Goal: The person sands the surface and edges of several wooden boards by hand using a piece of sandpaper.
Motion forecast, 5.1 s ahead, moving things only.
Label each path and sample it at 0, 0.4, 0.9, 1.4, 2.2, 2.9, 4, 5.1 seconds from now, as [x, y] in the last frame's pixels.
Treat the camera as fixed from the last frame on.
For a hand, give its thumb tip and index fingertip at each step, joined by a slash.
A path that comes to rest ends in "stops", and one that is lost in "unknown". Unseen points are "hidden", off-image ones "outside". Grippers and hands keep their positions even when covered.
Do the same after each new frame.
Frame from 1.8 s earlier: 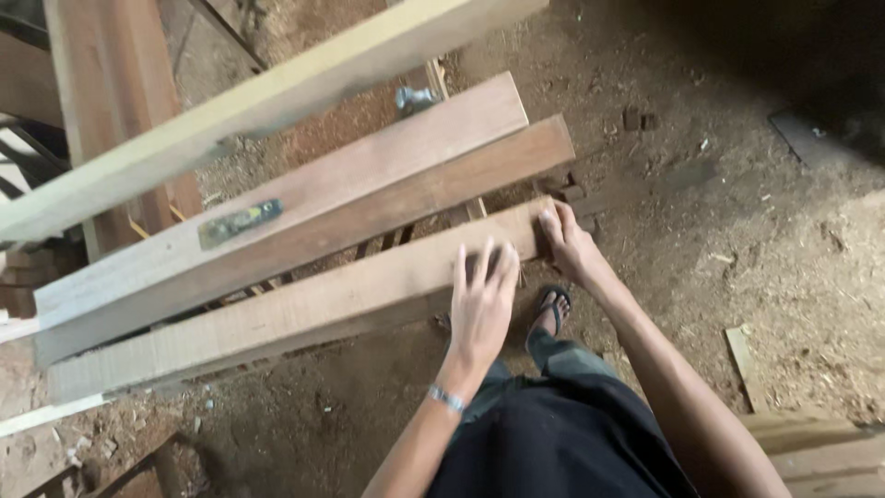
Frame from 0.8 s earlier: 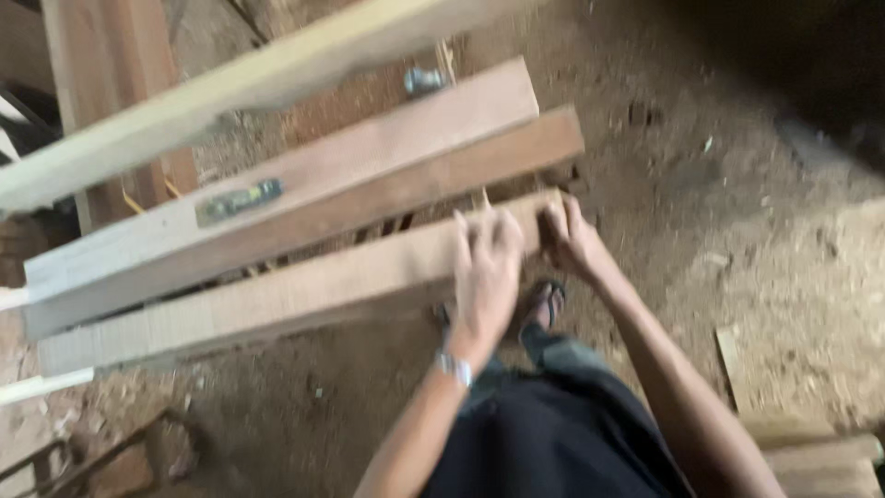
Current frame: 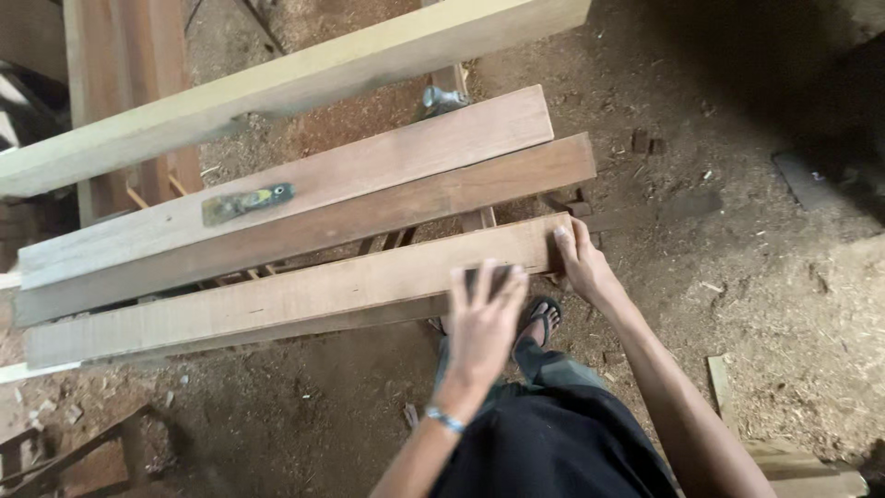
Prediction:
dark folded sandpaper: [488, 281] [475, 270] [444, 269] [472, 298] [496, 295] [511, 324] [365, 296] [479, 241]
left hand: [502, 285]/[514, 252] [493, 275]/[500, 242] [478, 275]/[489, 246] [484, 300]/[486, 274] [440, 304]/[444, 265] [411, 304]/[428, 272] [376, 309]/[368, 252] [369, 311]/[364, 254]
right hand: [561, 223]/[569, 210] [561, 221]/[566, 209] [562, 221]/[567, 209] [578, 229]/[592, 206] [491, 323]/[515, 282] [485, 322]/[544, 314] [360, 308]/[376, 277] [466, 236]/[478, 226]

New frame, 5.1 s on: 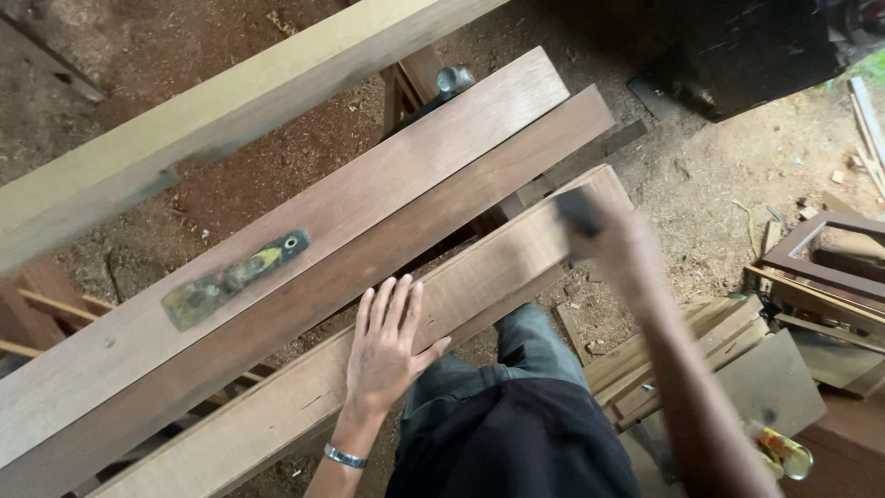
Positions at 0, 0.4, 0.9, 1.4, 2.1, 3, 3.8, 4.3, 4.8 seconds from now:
dark folded sandpaper: [577, 213] [684, 183] [481, 276] [466, 286] [457, 305] [736, 173] [601, 205] [626, 212] [622, 230]
left hand: [449, 341]/[414, 283] [448, 340]/[413, 284] [451, 341]/[417, 283] [451, 342]/[418, 287] [455, 343]/[411, 279] [451, 342]/[404, 278] [533, 291]/[536, 242] [537, 273]/[542, 242] [554, 265]/[558, 225]
right hand: [570, 212]/[557, 202] [674, 183]/[681, 193] [492, 275]/[491, 255] [498, 271]/[485, 256] [488, 288]/[479, 279] [721, 172]/[729, 176] [597, 230]/[603, 203] [625, 236]/[644, 197] [619, 243]/[637, 203]

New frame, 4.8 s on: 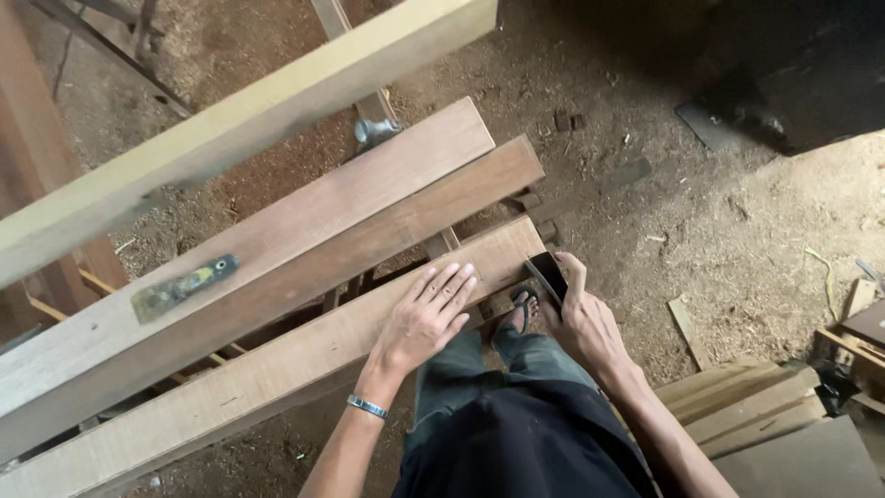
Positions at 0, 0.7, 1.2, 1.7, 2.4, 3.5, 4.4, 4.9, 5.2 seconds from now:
dark folded sandpaper: [548, 278] [493, 277] [501, 267] [477, 242] [475, 258] [539, 295] [489, 279] [491, 290] [488, 301]
left hand: [465, 309]/[469, 270] [441, 320]/[441, 272] [432, 318]/[433, 273] [422, 327]/[435, 288] [432, 327]/[434, 282] [428, 323]/[396, 262] [427, 327]/[403, 264] stops
right hand: [545, 292]/[565, 252] [498, 282]/[499, 252] [498, 274]/[500, 249] [489, 270]/[488, 246] [482, 266]/[484, 248] [530, 296]/[542, 295] [503, 284]/[502, 315] [506, 290]/[503, 301] [506, 286]/[504, 310]

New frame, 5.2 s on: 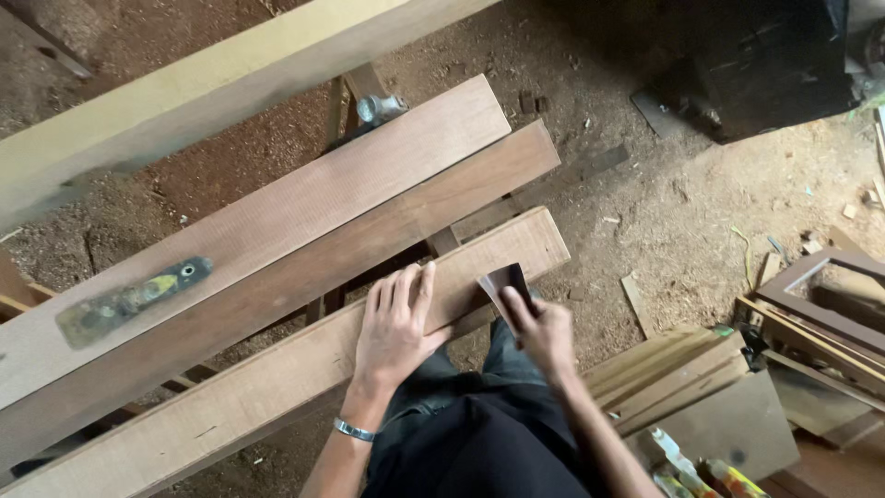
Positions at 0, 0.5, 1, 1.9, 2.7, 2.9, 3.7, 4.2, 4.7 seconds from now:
dark folded sandpaper: [507, 292] [557, 260] [522, 261] [493, 281] [557, 256] [519, 273] [532, 282] [563, 257] [516, 284]
right hand: [528, 276]/[523, 301] [544, 268]/[539, 295] [528, 270]/[531, 300] [521, 283]/[522, 300] [546, 266]/[537, 291] [532, 267]/[528, 299] [539, 273]/[542, 308] [553, 269]/[549, 298] [525, 272]/[527, 310]

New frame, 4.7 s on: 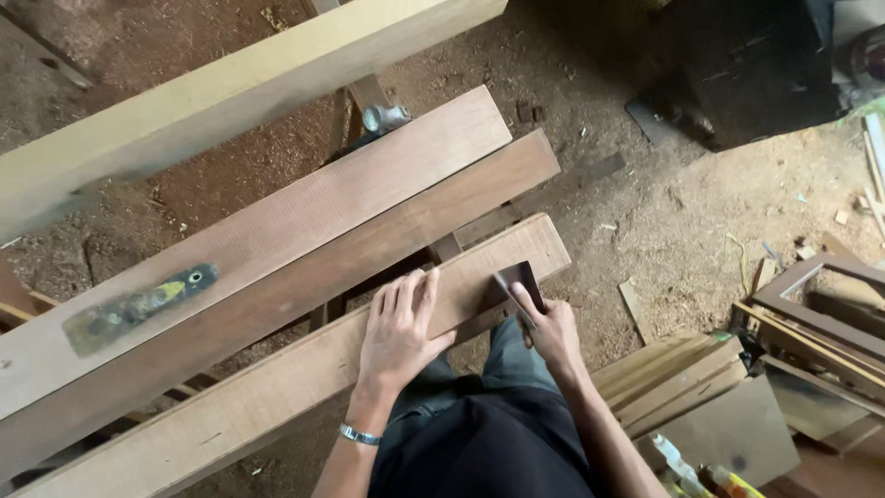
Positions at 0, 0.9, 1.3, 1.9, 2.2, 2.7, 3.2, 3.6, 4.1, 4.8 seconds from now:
dark folded sandpaper: [519, 286] [533, 284] [494, 312] [503, 324] [541, 305] [558, 248] [512, 285] [516, 279] [519, 247] [509, 254]
left hand: [453, 330]/[431, 264] [453, 331]/[430, 266] [467, 336]/[440, 270] [491, 328]/[482, 301] [497, 332]/[478, 298] [453, 328]/[424, 264] [450, 332]/[420, 268] [453, 334]/[424, 268] stops
right hand: [527, 275]/[530, 312] [549, 292]/[582, 258] [517, 296]/[512, 273] [490, 380]/[494, 311] [537, 328]/[537, 289] [535, 260]/[541, 227] [505, 318]/[499, 282] [533, 302]/[493, 278] [508, 278]/[506, 239] [501, 280]/[493, 242]

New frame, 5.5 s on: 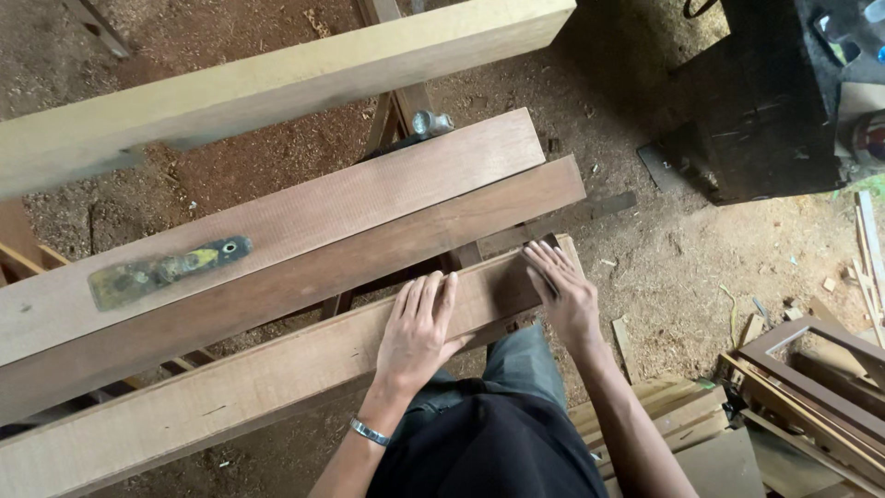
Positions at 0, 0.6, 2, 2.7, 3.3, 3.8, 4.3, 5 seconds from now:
dark folded sandpaper: [543, 252] [548, 275] [514, 289] [515, 273] [552, 291] [575, 265] [558, 241] [550, 299]
right hand: [534, 280]/[531, 260] [537, 282]/[537, 262] [506, 301]/[500, 287] [526, 292]/[527, 271] [544, 296]/[523, 280] [548, 279]/[547, 258] [546, 274]/[550, 254] [540, 296]/[534, 270]

